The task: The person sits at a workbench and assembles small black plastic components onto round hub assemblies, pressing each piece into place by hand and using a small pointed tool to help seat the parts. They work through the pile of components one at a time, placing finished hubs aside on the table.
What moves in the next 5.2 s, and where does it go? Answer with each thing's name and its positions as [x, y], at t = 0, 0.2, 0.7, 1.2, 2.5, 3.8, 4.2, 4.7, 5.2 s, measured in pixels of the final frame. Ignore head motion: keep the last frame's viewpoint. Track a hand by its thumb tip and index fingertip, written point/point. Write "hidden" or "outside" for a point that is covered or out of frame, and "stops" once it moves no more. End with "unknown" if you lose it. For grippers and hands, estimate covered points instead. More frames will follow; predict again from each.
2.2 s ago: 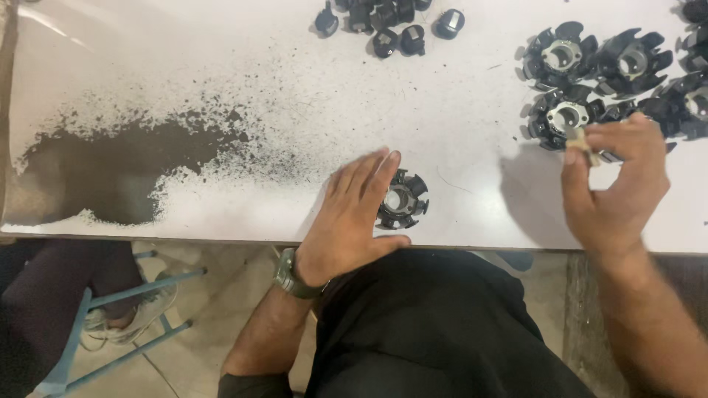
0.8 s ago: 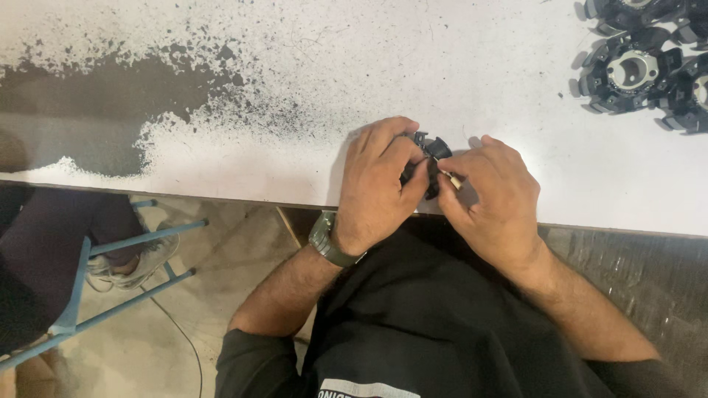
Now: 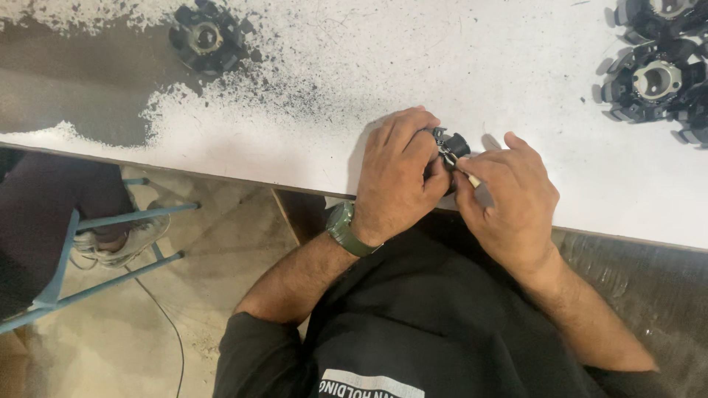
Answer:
small cream-handled snips: [471, 179] [463, 174] [474, 161] [478, 161] [467, 180] [670, 131] [555, 178] [491, 184] [491, 181]
round black hub with metal centre: [442, 160] [442, 159] [432, 159] [440, 165] [445, 170] [637, 141] [671, 142] stops
round black hub with metal centre: [207, 39] [207, 39] [207, 39] [207, 39] [207, 39] [441, 155] [468, 165] stops
left hand: [434, 159]/[430, 152] [433, 161]/[429, 154] [429, 165]/[418, 139] [427, 151]/[428, 135] [423, 167]/[427, 152] [430, 195]/[443, 102] [469, 188]/[477, 164] [453, 167]/[455, 155] [461, 166]/[456, 161]
right hand: [460, 172]/[466, 162] [456, 169]/[459, 161] [462, 156]/[474, 146] [461, 159]/[472, 147] [457, 172]/[461, 164] [664, 149]/[677, 144] [551, 178]/[576, 170] [481, 181]/[491, 170] [481, 177]/[489, 168]

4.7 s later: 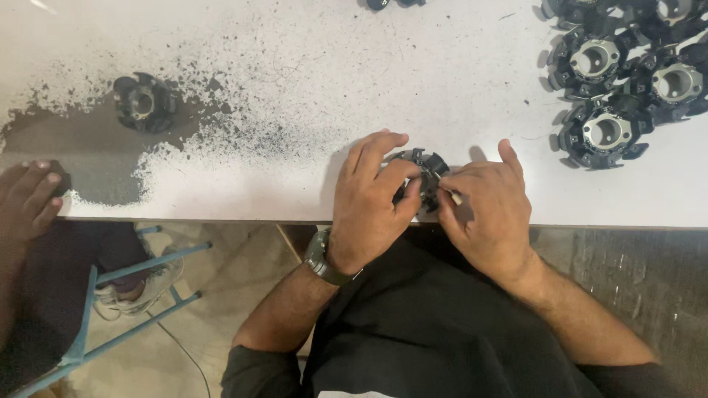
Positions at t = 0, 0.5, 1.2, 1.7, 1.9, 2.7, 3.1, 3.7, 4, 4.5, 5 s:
small cream-handled snips: [452, 193] [451, 190] [454, 189] [457, 189] [466, 175] [451, 175] [452, 175] [445, 190] [445, 187] [523, 96] [507, 140]
round black hub with metal centre: [418, 180] [423, 179] [425, 178] [420, 181] [415, 181] [415, 182] [417, 182] [421, 183] [422, 183] [497, 109] [512, 83]
round black hub with metal centre: [144, 102] [144, 102] [144, 102] [144, 102] [144, 102] [144, 102] [144, 102] [144, 102] [144, 102] [144, 102] [330, 147]
left hand: [414, 183]/[413, 171] [422, 180]/[416, 177] [419, 178]/[414, 170] [405, 162]/[398, 162] [392, 162]/[373, 150] [404, 170]/[406, 156] [408, 172]/[411, 159] [403, 178]/[401, 165] [406, 179]/[405, 164] [182, 61]/[77, 30] [326, 181]/[320, 95]
right hand: [444, 192]/[448, 181] [442, 188]/[446, 179] [444, 185]/[446, 177] [450, 185]/[452, 175] [456, 173]/[464, 166] [437, 175]/[443, 164] [438, 176]/[443, 164] [435, 184]/[438, 176] [438, 179]/[437, 172] [524, 110]/[526, 98] [499, 140]/[510, 135]

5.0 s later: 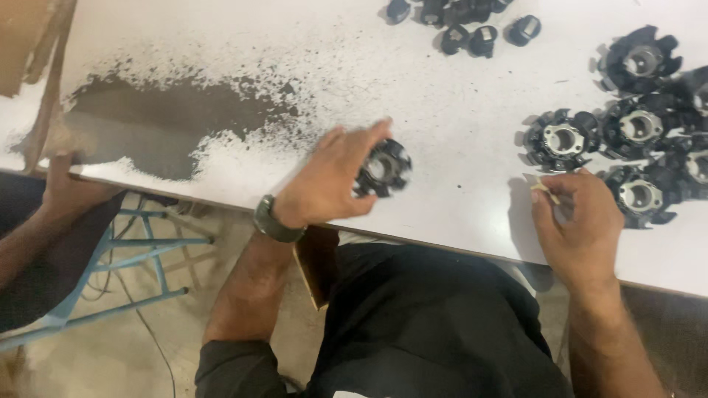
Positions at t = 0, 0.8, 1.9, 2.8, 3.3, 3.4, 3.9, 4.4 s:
small cream-handled snips: [545, 191] [493, 213] [480, 225] [482, 226] [489, 215] [489, 216] [487, 225] [481, 226]
round black hub with metal centre: [382, 168] [450, 208] [453, 208] [460, 208] [454, 209] [452, 208] [457, 215] [456, 216]
left hand: [368, 199]/[384, 120] [441, 210]/[434, 205] [449, 214]/[450, 207] [453, 208]/[451, 200] [449, 198]/[451, 183] [442, 198]/[443, 187] [447, 202]/[448, 191] [437, 210]/[441, 195]
right hand: [537, 190]/[549, 187] [475, 207]/[485, 198] [471, 223]/[478, 213] [474, 223]/[476, 215] [478, 211]/[488, 204] [476, 212]/[485, 205] [472, 220]/[479, 211] [469, 218]/[474, 211]

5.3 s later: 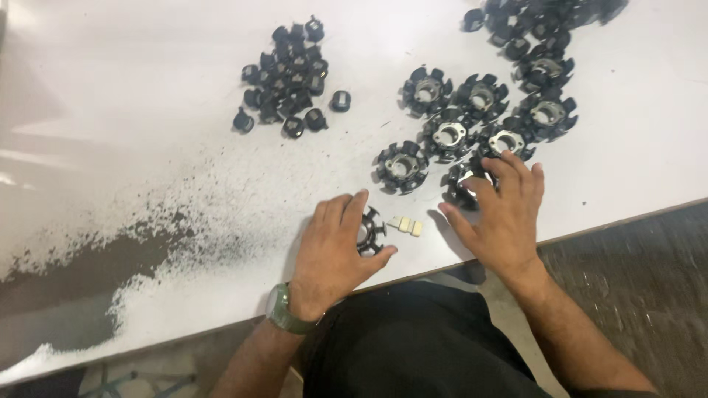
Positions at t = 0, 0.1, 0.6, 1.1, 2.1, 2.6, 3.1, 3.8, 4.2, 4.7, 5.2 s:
small cream-handled snips: [407, 226] [407, 226] [407, 226] [407, 226] [407, 226] [407, 226] [407, 226] [474, 197] [467, 190] [426, 235] [442, 209]
round black hub with metal centre: [468, 186] [468, 186] [505, 136] [561, 92] hidden hidden hidden hidden hidden hidden hidden
round black hub with metal centre: [400, 168] [400, 168] [444, 139] [461, 176] hidden hidden hidden hidden hidden hidden hidden
round black hub with metal centre: [365, 231] [383, 200] [439, 126] [459, 168] hidden hidden hidden hidden hidden hidden hidden
round black hub with metal centre: [448, 135] [448, 135] [453, 135] [463, 182] hidden hidden hidden hidden hidden hidden hidden
round black hub with metal centre: [426, 92] [426, 92] [426, 92] [426, 92] [487, 89] [540, 97] hidden hidden hidden hidden hidden
round black hub with metal centre: [481, 97] [481, 97] [481, 97] [481, 97] [588, 45] [591, 79] hidden hidden hidden hidden hidden
round black hub with metal centre: [506, 144] [506, 144] [526, 129] [549, 107] hidden hidden hidden hidden hidden hidden hidden
round black hub with metal centre: [548, 114] [548, 114] [552, 114] [565, 103] hidden hidden hidden hidden hidden hidden hidden
round black hub with metal centre: [543, 72] [543, 72] [543, 72] [543, 72] [573, 57] [566, 92] hidden hidden hidden hidden hidden
small black plastic bobbin: hidden hidden hidden hidden hidden hidden hidden hidden hidden [361, 213] [375, 230]
left hand: [392, 251]/[363, 189] [411, 216]/[380, 154] [458, 161]/[444, 93] [459, 209]/[472, 150] [497, 119]/[489, 44] [400, 199]/[399, 140] [351, 198]/[356, 178] [346, 123]/[319, 79] [373, 104]/[364, 81] [370, 237]/[366, 193] [381, 245]/[382, 219]
right hand: [445, 211]/[466, 184] [452, 213]/[473, 187] [481, 175]/[508, 156] [522, 137]/[549, 120] [547, 69]/[571, 48] [555, 121]/[581, 99] unknown

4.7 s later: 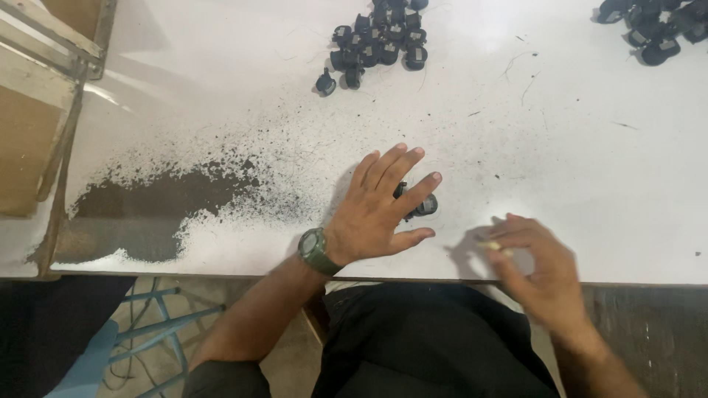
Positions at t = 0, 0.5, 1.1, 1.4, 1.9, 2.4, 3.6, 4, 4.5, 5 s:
small cream-handled snips: [492, 245] [516, 222] [485, 232] [476, 228] [478, 230] [497, 253] [487, 276] [478, 279] [475, 282] [475, 285]
small black plastic bobbin: [425, 205] [434, 225] [447, 235] [454, 240] [464, 251] stops
left hand: [428, 231]/[437, 185] [436, 242]/[444, 215] [437, 250]/[443, 224] [464, 258]/[451, 228] [437, 267]/[458, 239] [445, 265]/[445, 257] stops
right hand: [485, 256]/[489, 246] [519, 237]/[523, 226] [488, 257]/[482, 239] [456, 269]/[466, 234] [458, 264]/[469, 237] [474, 270]/[483, 259] [486, 277]/[504, 269] [473, 277]/[477, 270] [469, 281]/[474, 273] [470, 281]/[473, 279]

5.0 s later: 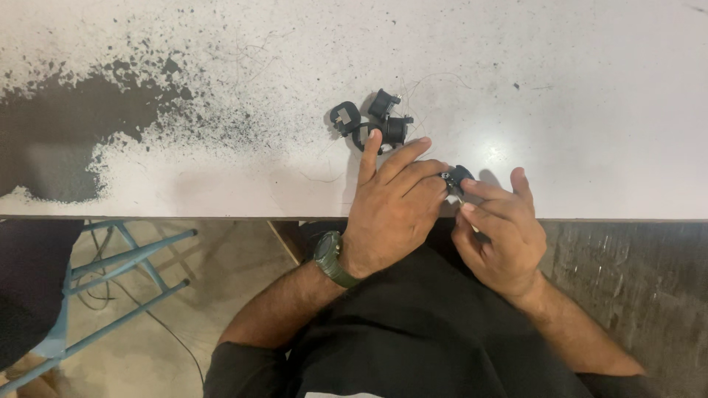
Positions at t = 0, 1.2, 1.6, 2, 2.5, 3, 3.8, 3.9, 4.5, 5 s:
small cream-handled snips: [471, 219] [469, 169] [469, 173] [484, 180] [471, 224] [600, 159] [456, 160] [465, 161] [473, 165] [469, 221]
small black plastic bobbin: [458, 180] [453, 190] [455, 194] [454, 194] [459, 193] [613, 75] stops
small black plastic bobbin: [364, 136] [364, 136] [364, 136] [364, 136] [364, 136] [354, 141] [436, 186] [443, 186] stops
left hand: [440, 193]/[440, 189] [428, 196]/[428, 191] [441, 197]/[439, 184] [433, 200]/[424, 196] [442, 209]/[434, 202] [354, 157]/[344, 128] [399, 177]/[395, 162] [395, 203]/[393, 196] [425, 212]/[431, 192] [429, 206]/[429, 194]
right hand: [461, 210]/[468, 210] [449, 207]/[462, 183] [451, 209]/[463, 186] [461, 213]/[475, 196] [463, 218]/[471, 214] [578, 166]/[596, 162] [435, 206]/[445, 173] [440, 205]/[455, 173] [444, 205]/[463, 181] [454, 213]/[461, 209]

